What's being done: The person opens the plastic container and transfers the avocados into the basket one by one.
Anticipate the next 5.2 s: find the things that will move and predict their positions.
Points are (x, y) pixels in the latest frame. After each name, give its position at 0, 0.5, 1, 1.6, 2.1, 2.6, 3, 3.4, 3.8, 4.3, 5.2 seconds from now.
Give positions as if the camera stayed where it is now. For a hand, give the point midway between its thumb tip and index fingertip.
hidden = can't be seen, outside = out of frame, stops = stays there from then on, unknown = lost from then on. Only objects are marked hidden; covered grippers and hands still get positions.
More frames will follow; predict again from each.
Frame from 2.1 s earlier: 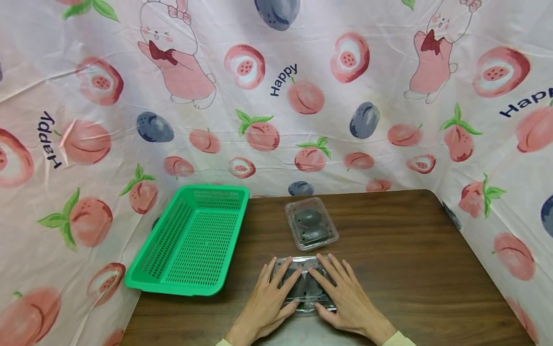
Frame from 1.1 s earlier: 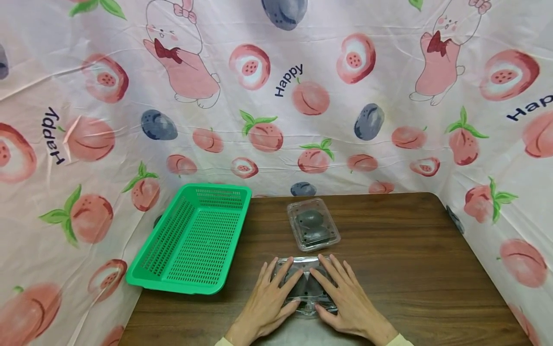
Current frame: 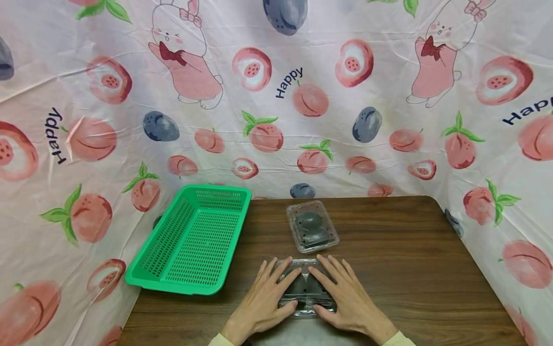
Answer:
left hand: (289, 283) (290, 281) (288, 274) (283, 270) (281, 261) (281, 255) (283, 250) (284, 245) (283, 242) (283, 237) (284, 227)
right hand: (301, 286) (302, 280) (309, 271) (319, 263) (328, 266) (327, 276) (323, 282) (320, 284) (316, 287) stops

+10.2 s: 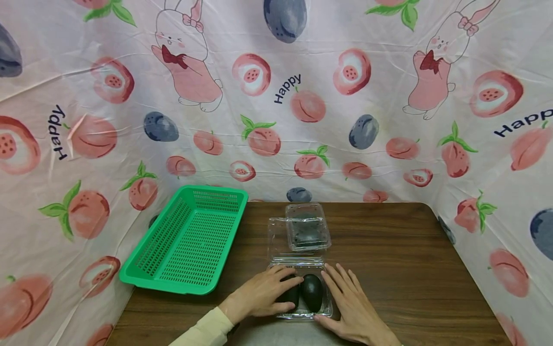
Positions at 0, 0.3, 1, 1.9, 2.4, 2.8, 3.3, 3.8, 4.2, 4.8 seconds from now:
dark green avocado: (289, 293) (289, 293) (287, 293) (287, 294) (287, 288) (287, 281) (284, 269) (280, 261) (274, 254) (258, 241)
left hand: (290, 290) (287, 291) (287, 296) (286, 294) (285, 288) (285, 280) (280, 269) (277, 263) (270, 256) (254, 241)

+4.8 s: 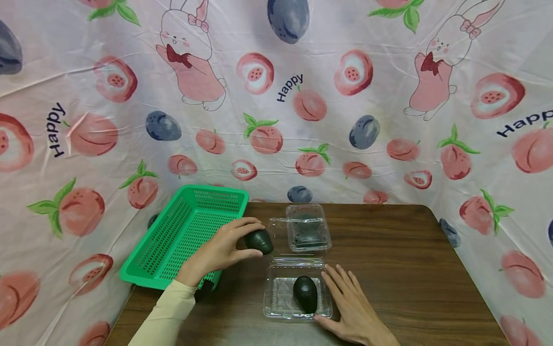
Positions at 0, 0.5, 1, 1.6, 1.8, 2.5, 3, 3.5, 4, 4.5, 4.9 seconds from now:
dark green avocado: (258, 240) (243, 228) (231, 222) (223, 216) (221, 213) (216, 208) (215, 208) (216, 206) (220, 208) stops
left hand: (254, 241) (238, 230) (227, 224) (219, 216) (217, 213) (211, 207) (210, 205) (211, 203) (215, 204) stops

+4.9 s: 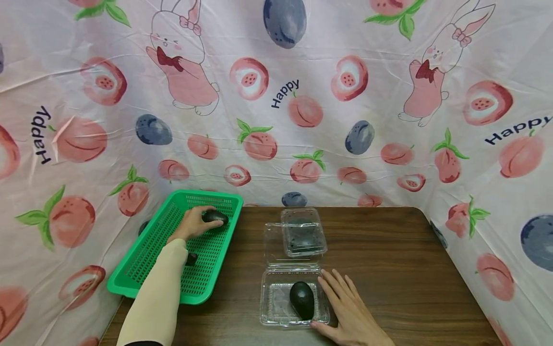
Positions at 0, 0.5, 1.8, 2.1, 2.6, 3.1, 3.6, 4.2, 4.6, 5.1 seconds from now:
left hand: (211, 214) (213, 214) (213, 214) (212, 212) (210, 211) (208, 206) (212, 202) unknown

